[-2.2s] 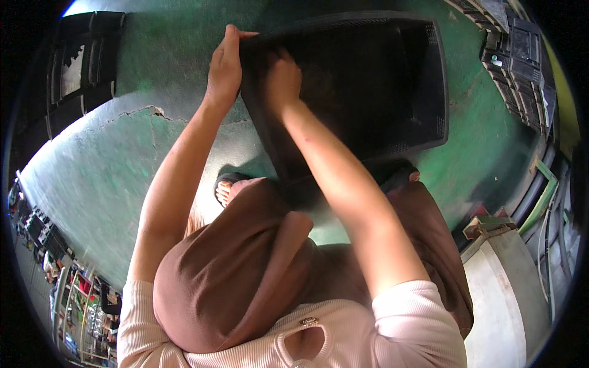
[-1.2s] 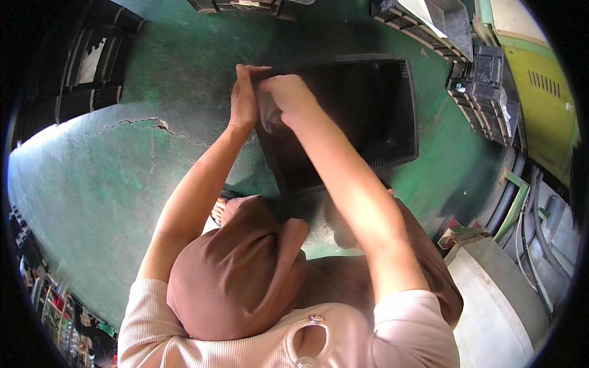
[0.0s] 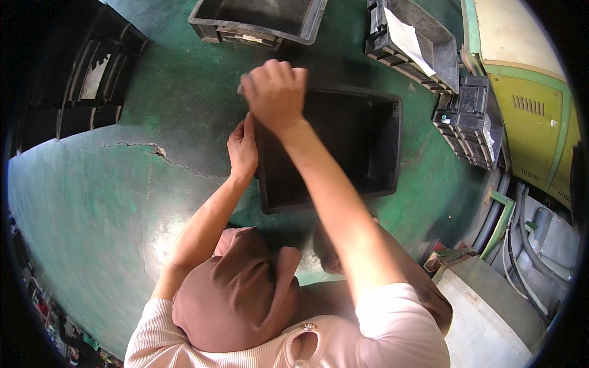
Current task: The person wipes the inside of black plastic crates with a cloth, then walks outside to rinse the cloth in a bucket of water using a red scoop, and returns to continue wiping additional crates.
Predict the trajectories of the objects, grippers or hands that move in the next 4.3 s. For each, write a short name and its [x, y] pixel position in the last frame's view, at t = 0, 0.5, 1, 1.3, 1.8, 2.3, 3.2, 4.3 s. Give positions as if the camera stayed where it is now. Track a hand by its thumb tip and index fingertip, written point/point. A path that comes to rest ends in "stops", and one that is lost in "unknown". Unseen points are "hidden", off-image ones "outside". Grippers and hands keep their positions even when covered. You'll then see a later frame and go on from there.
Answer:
black plastic crate: [329, 147] [327, 144] [336, 133] [336, 130] [335, 131] [324, 134] [306, 135] [323, 132]
gray cleaning cloth: [247, 87] [297, 73] [262, 159] [254, 83] [298, 185] [308, 183] [392, 103] [265, 174]
white liner sheet: [408, 41] [408, 41] [408, 41] [408, 41] [408, 41] [408, 41] [408, 41] [428, 24]
left hand: [249, 115]/[257, 122] [250, 115]/[261, 118] [250, 107]/[266, 110] [250, 99]/[266, 98] [278, 109]/[257, 111] [273, 110]/[257, 112] [244, 112]/[234, 104] [269, 143]/[275, 153]
right hand: [247, 79]/[258, 81] [297, 69]/[305, 72] [254, 176]/[254, 172] [251, 83]/[260, 79] [292, 202]/[293, 199] [293, 193]/[297, 195] [389, 95]/[396, 96] [454, 58]/[458, 49]

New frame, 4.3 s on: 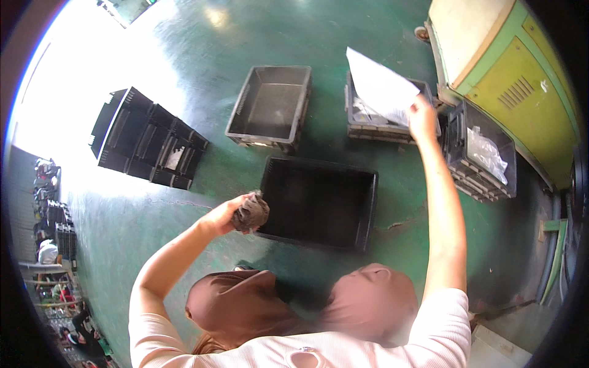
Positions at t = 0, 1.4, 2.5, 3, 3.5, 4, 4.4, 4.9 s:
black plastic crate: [318, 202] [318, 202] [127, 74] [97, 103] [103, 100] [107, 96] [103, 119] [103, 119]
gray cleaning cloth: [250, 213] [235, 245] [225, 228] [212, 238] [211, 233] [171, 245] [181, 234] [253, 186]
white liner sheet: [381, 87] [319, 201] hidden hidden hidden [103, 92] hidden hidden
left hand: [245, 193]/[263, 206] [227, 228]/[241, 236] [212, 219]/[230, 222] [200, 230]/[213, 227] [199, 224]/[212, 221] [160, 240]/[175, 235] [172, 224]/[186, 224] [253, 169]/[263, 179]
right hand: [407, 104]/[407, 94] [320, 230]/[317, 201] [176, 27]/[185, 35] [99, 75]/[117, 73] [96, 76]/[121, 72] [100, 70]/[113, 56] [123, 96]/[117, 88] [470, 182]/[478, 159]

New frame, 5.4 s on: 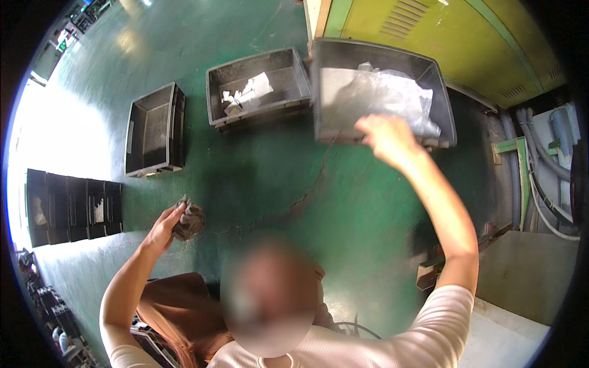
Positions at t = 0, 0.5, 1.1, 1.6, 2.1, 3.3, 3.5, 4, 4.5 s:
gray cleaning cloth: [189, 220] [188, 220] [162, 214] [135, 212] [138, 238] [117, 265] [107, 257] [107, 244] [145, 192]
black plastic crate: [382, 95] [282, 202] [281, 203] [281, 203] [281, 203] [208, 193] [174, 232] [177, 221] [177, 221]
clear plastic bag: [391, 101] [300, 203] [303, 205] [292, 70] [260, 90] stops
white liner sheet: [354, 103] [275, 203] [277, 207] [259, 74] [231, 36] [231, 36] [231, 36] [231, 36] [248, 29]
left hand: [181, 203]/[196, 211] [182, 208]/[194, 210] [150, 203]/[164, 202] [119, 204]/[137, 198] [122, 230]/[135, 223] [103, 261]/[115, 254] [99, 257]/[105, 252] [84, 238]/[96, 236] [107, 197]/[121, 199]
right hand: [367, 139]/[362, 127] [271, 254]/[268, 243] [289, 186]/[282, 172] [287, 50]/[284, 44] [282, 219]/[271, 208] [218, 174]/[235, 175] [190, 236]/[191, 220] [199, 189]/[190, 185] [258, 45]/[260, 39]

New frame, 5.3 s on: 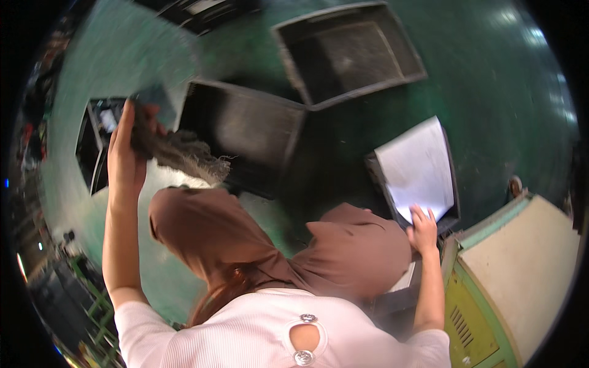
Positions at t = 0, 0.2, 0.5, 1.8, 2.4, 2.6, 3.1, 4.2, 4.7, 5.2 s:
gray cleaning cloth: [175, 147] [118, 133] [72, 178] [264, 114] [292, 127] [243, 103] [242, 103] [240, 115] [231, 123] [257, 146]
black plastic crate: [241, 136] [241, 136] [241, 136] [238, 136] [237, 139] [235, 135] [237, 132] [238, 125] stops
white liner sheet: [417, 171] [419, 186] [417, 198] stops
left hand: [125, 111]/[152, 114] [90, 119]/[113, 120] [61, 171]/[66, 162] [200, 102]/[197, 86] [199, 107]/[199, 93] [196, 103]/[197, 91] [197, 104]/[197, 88] [196, 97]/[197, 86] [199, 99]/[199, 86] [200, 101]/[200, 89]
right hand: [412, 227]/[413, 212] [417, 239]/[416, 227] [397, 220]/[392, 200] [264, 109]/[271, 105] [272, 116]/[277, 113] [235, 107]/[241, 102] [225, 101]/[227, 97] [223, 125]/[220, 119] [229, 136]/[224, 131] [245, 162]/[237, 159]

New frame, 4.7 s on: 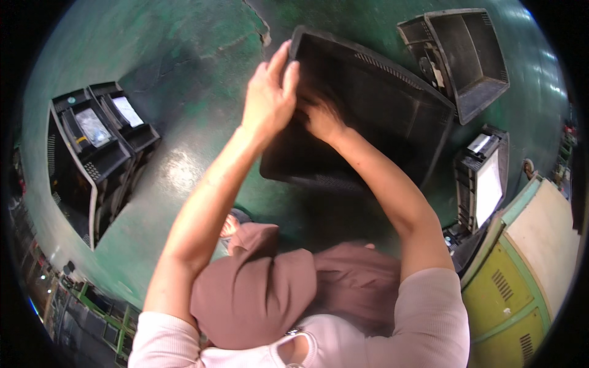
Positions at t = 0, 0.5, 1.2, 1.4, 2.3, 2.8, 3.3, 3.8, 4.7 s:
gray cleaning cloth: [308, 103] [346, 135] [301, 130] [336, 65] [357, 113] [342, 120] [325, 131] [386, 135] [323, 137]
black plastic crate: [357, 115] [359, 115] [360, 115] [364, 113] [356, 162] [342, 165] [369, 159] [379, 154] [380, 152]
left hand: [296, 67]/[284, 46] [298, 71]/[286, 51] [294, 69]/[283, 48] [295, 65]/[283, 45] [271, 223]/[264, 210] [324, 122]/[331, 93] [324, 120]/[325, 89] [323, 119]/[324, 86] [333, 111]/[333, 80]
right hand: [306, 122]/[298, 114] [330, 155]/[319, 151] [300, 140]/[287, 136] [314, 77]/[310, 70] [345, 124]/[339, 119] [338, 132]/[337, 115] [315, 136]/[316, 120] [394, 148]/[400, 130] [323, 154]/[316, 144]

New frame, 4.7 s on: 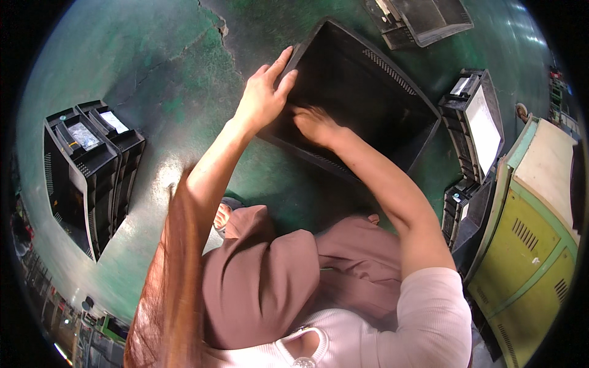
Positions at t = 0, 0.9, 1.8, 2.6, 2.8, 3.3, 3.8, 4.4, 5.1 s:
gray cleaning cloth: [299, 112] [333, 71] [327, 103] [297, 58] [293, 64] [411, 76] [433, 103] [435, 120] [333, 151]
black plastic crate: [350, 103] [349, 108] [350, 109] [353, 108] [355, 108] [353, 104] [356, 108] [364, 117] [357, 122]
left hand: [291, 74]/[286, 48] [299, 83]/[295, 55] [291, 65]/[295, 57] [291, 69]/[297, 60] [296, 68]/[305, 61] [308, 70]/[300, 48] [311, 75]/[303, 54] [305, 70]/[297, 50] [304, 68]/[295, 49]
right hand: [301, 127]/[293, 120] [331, 81]/[330, 71] [341, 116]/[352, 94] [293, 66]/[305, 64] [309, 53]/[323, 56] [405, 72]/[409, 78] [428, 95]/[433, 98] [442, 117]/[447, 120] [318, 162]/[323, 163]

